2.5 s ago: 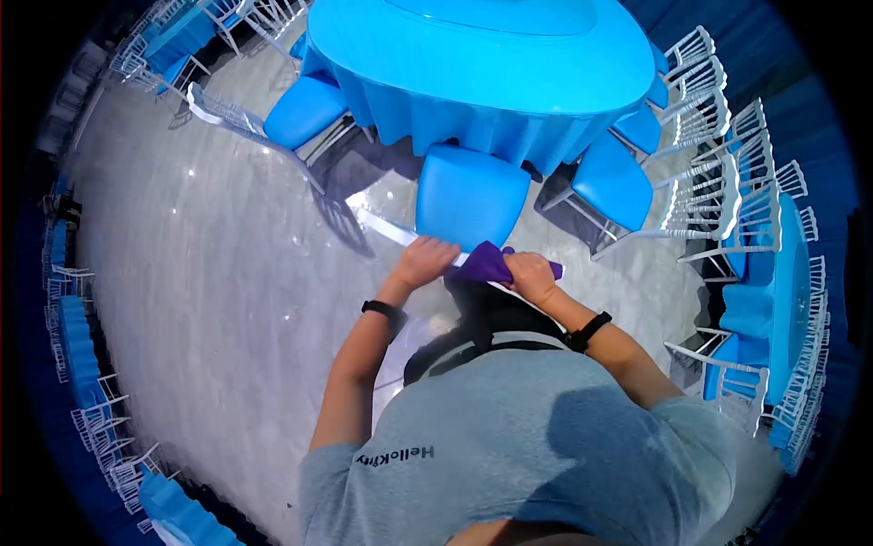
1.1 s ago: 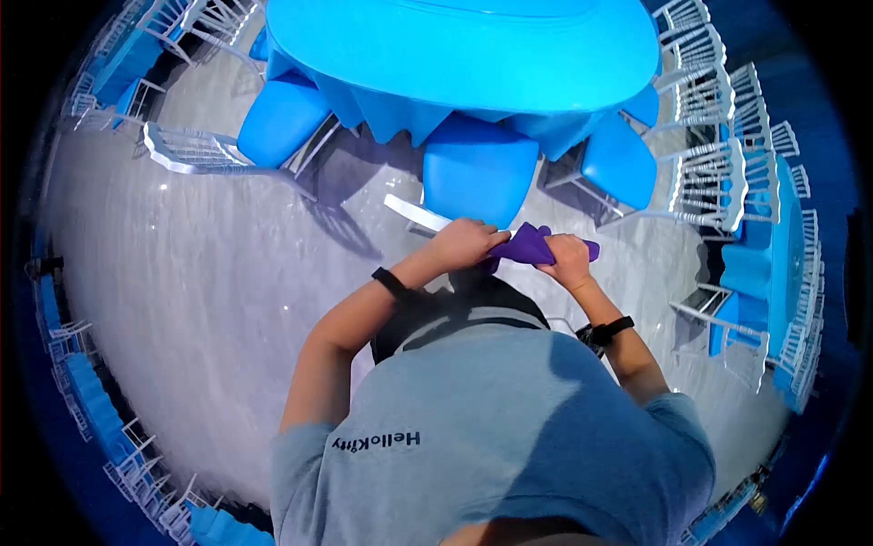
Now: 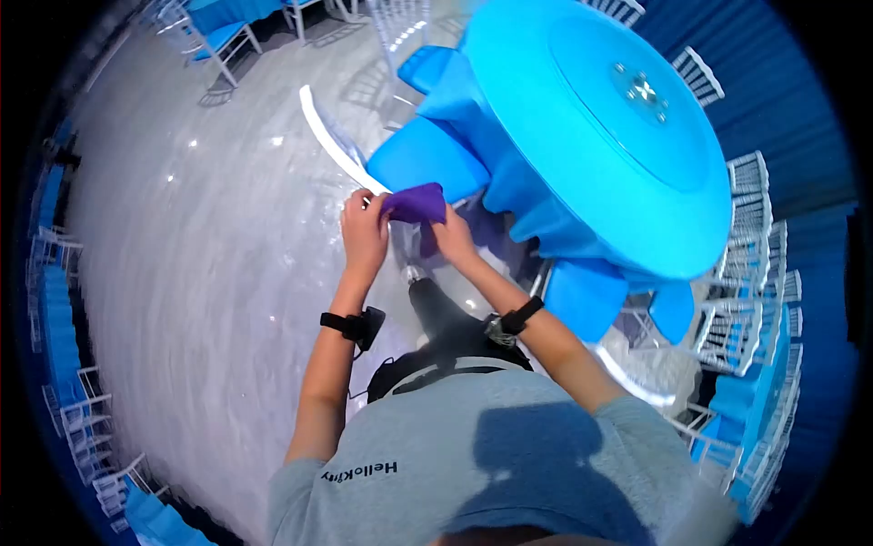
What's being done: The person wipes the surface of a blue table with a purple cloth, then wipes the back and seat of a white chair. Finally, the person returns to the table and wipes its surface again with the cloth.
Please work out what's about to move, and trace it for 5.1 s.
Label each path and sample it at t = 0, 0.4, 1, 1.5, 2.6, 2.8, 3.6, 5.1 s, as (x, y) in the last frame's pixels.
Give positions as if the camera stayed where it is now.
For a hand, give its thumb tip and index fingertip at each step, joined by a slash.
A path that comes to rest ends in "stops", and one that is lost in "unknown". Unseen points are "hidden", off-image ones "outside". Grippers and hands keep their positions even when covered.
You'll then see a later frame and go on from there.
purple cloth: (416, 203) (331, 150) (336, 147) (315, 114) (364, 3) outside outside outside
white chair with blue seat: (402, 161) (399, 164) (409, 171) (394, 157) (388, 130) stops
white chair with blue seat: (417, 57) (417, 57) (417, 57) (417, 57) (417, 57) (440, 40) (433, 52) (462, 26)
left hand: (387, 208)/(386, 196) (306, 139)/(305, 131) (316, 125)/(327, 115) (309, 92)/(317, 86) outside outside outside outside
right hand: (431, 218)/(432, 203) (340, 181)/(354, 163) (336, 165)/(353, 148) (313, 128)/(323, 116) (361, 4)/(373, 3) outside outside outside

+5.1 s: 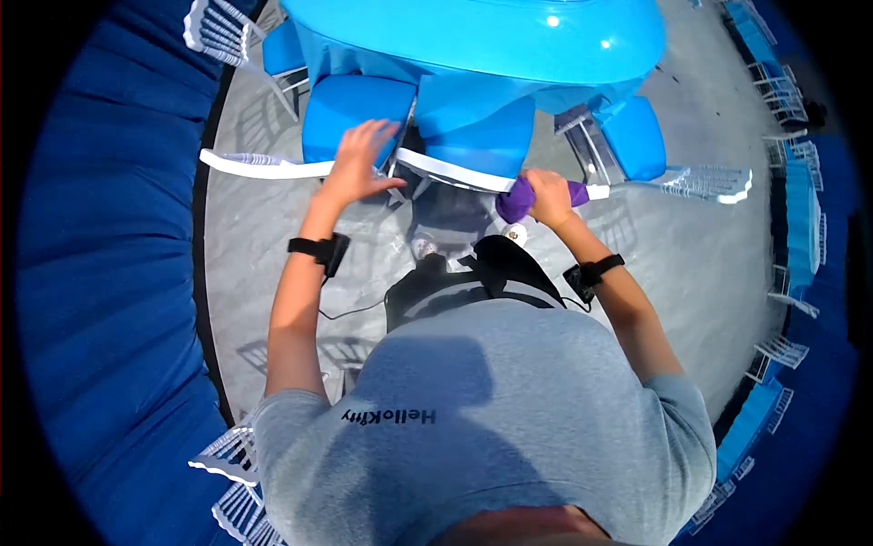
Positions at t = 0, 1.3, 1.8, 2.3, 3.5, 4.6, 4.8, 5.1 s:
purple cloth: (521, 199) (723, 198) (703, 219) (668, 245) (743, 193) (684, 53) (672, 30) (674, 25)
white chair with blue seat: (647, 150) (655, 155) (648, 166) (605, 173) (613, 161) stops
white chair with blue seat: (477, 150) (515, 151) stops
left hand: (404, 175)/(397, 128) (704, 199)/(704, 190) (681, 213)/(676, 206) (627, 223)/(618, 210) (748, 180)/(744, 175) (669, 60)/(666, 59) (661, 40)/(655, 38) (671, 27)/(666, 26)
right hand: (520, 194)/(522, 177) (726, 209)/(732, 189) (715, 218)/(716, 210) (676, 235)/(674, 226) (745, 200)/(737, 178) (692, 35)/(687, 34) (680, 14)/(674, 16) outside

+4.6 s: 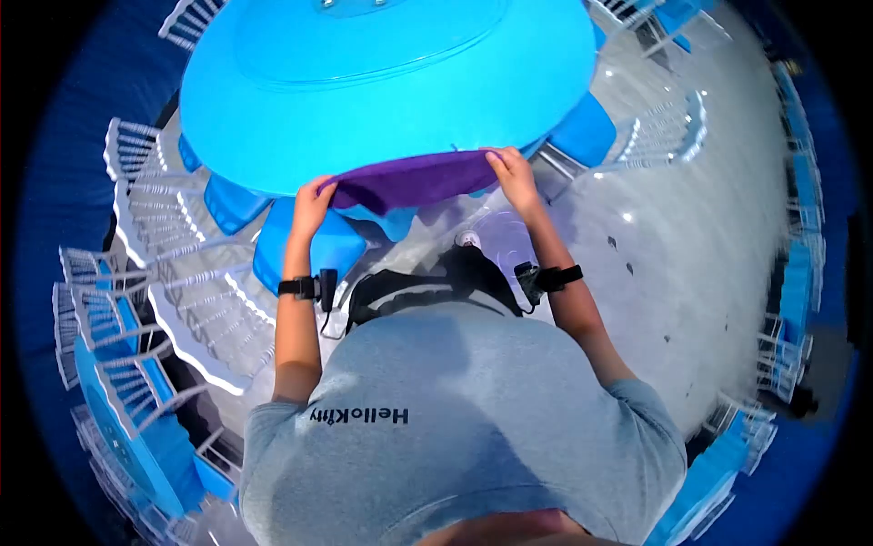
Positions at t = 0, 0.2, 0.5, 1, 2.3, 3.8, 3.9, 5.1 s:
purple cloth: (413, 180) (415, 133) (426, 124) (443, 86) (467, 92) (442, 77) (443, 97) (415, 75)
left hand: (337, 181)/(341, 178) (334, 145)/(340, 142) (340, 123)/(352, 121) (376, 126)/(377, 119) unknown
right hand: (487, 155)/(485, 152) (493, 109)/(483, 112) (482, 70)/(476, 76) (465, 71)/(454, 69) (493, 67)/(483, 68) (505, 60)/(499, 54) (510, 62)/(509, 55) (429, 75)/(427, 56)

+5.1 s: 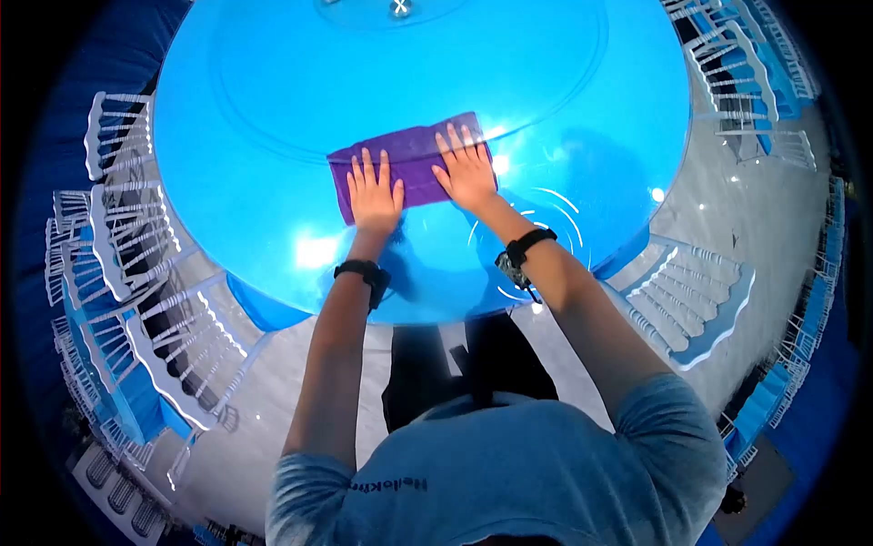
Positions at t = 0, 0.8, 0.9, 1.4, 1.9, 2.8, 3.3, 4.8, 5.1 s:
purple cloth: (413, 165) (365, 266) (329, 256) (376, 298) (286, 235) (324, 282) (249, 248) (216, 186) (231, 203)
left hand: (400, 180)/(384, 151) (375, 280)/(351, 261) (330, 264)/(304, 252) (388, 320)/(365, 300) (294, 240)/(273, 226) (330, 290)/(301, 280) (251, 252)/(229, 241) (207, 200)/(195, 185) (238, 220)/(225, 200)
right hand: (434, 169)/(439, 136) (386, 266)/(364, 242) (351, 253)/(330, 228) (406, 315)/(383, 294) (303, 248)/(286, 221) (355, 301)/(328, 281) (272, 266)/(252, 246) (228, 181)/(222, 150) (247, 207)/(234, 186)

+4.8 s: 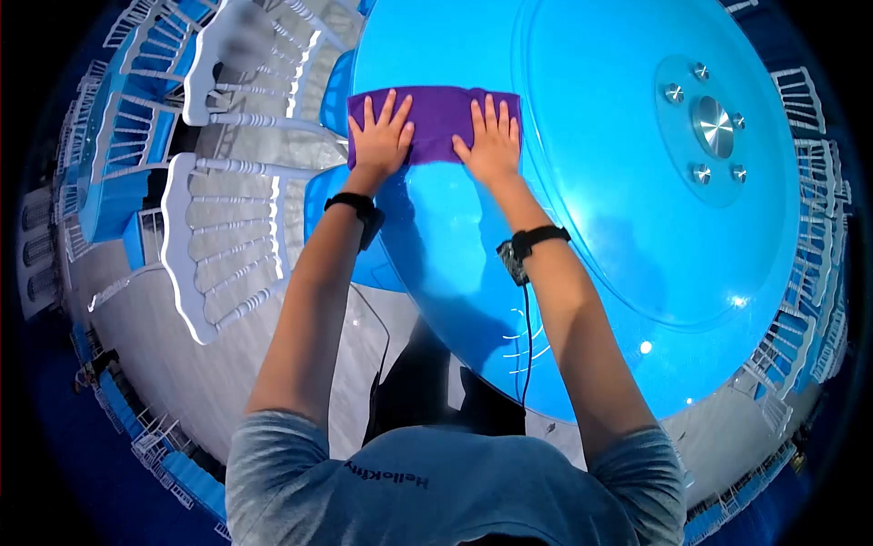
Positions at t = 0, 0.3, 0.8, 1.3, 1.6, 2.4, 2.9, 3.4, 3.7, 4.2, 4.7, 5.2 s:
purple cloth: (436, 126) (442, 163) (447, 134) (479, 215) (520, 307) (556, 376) (656, 360) (623, 400) (671, 392) (642, 407) (668, 401) (632, 407)
left hand: (410, 126)/(410, 97) (438, 190)/(439, 155) (445, 141)/(450, 107) (475, 235)/(485, 195) (510, 327)/(536, 299) (544, 380)/(569, 373) (654, 351)/(674, 341) (605, 403)/(624, 399) (658, 392)/(675, 391) (627, 410)/(643, 408) (657, 404)/(673, 403) (617, 413)/(638, 407)
right hand: (455, 136)/(477, 100) (455, 185)/(459, 150) (460, 165)/(467, 129) (484, 254)/(501, 219) (510, 342)/(537, 316) (532, 399)/(564, 389) (647, 373)/(668, 378) (611, 411)/(636, 409) (663, 401)/(682, 399) (629, 413)/(648, 419) (663, 406)/(677, 410) (626, 416)/(644, 420)

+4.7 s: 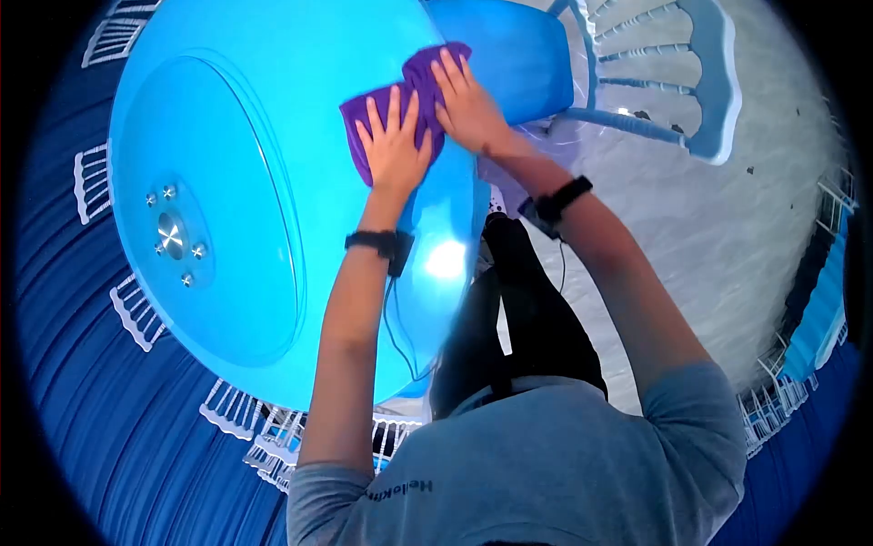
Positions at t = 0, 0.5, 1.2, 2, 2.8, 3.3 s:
purple cloth: (415, 109) (427, 205) (518, 306) (741, 116) outside (725, 52)
white chair with blue seat: (552, 66) (552, 66) (552, 66) (596, 67) (554, 25) (581, 21)
left hand: (428, 132)/(417, 94) (443, 228)/(422, 198) (505, 332)/(496, 313) (728, 146)/(721, 110) outside (739, 71)/(734, 77)
right hand: (435, 106)/(435, 65) (455, 197)/(456, 159) (543, 305)/(539, 279) (755, 153)/(750, 119) unknown

